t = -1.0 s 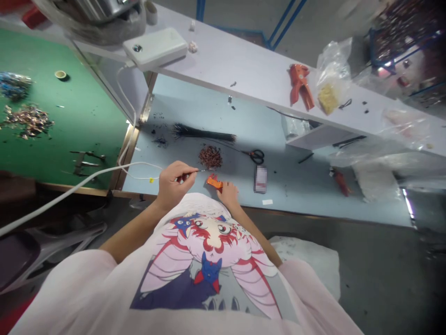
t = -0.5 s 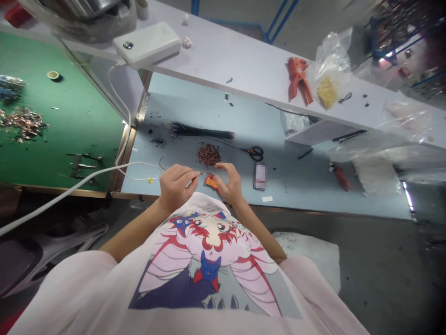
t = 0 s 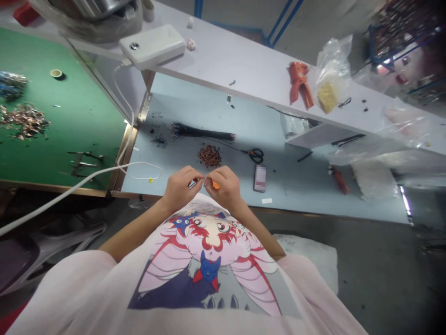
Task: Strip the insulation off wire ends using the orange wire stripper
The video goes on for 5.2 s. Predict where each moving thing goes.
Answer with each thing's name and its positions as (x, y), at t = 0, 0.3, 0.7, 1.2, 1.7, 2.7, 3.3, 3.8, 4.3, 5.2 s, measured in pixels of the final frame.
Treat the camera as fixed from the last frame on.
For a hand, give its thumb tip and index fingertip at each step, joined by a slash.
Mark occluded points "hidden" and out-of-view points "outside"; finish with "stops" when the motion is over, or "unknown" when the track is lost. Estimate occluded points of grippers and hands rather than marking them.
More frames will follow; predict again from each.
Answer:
thin black wire: (197, 181) (203, 184) (207, 185) (208, 184) (202, 196) hidden hidden hidden (198, 167) (188, 164)
left hand: (202, 179)/(203, 181) (204, 183)/(202, 187) (205, 185)/(204, 188) (212, 184)/(211, 190) (195, 202)/(189, 204) (193, 194)/(191, 195) unknown
right hand: (210, 179)/(207, 182) (211, 183)/(210, 186) (219, 183)/(217, 187) (216, 184)/(214, 187) (208, 200)/(208, 201) (203, 195)/(202, 194) (199, 203)/(201, 206) (246, 175)/(242, 178) (207, 168)/(203, 159) (221, 190)/(226, 183)

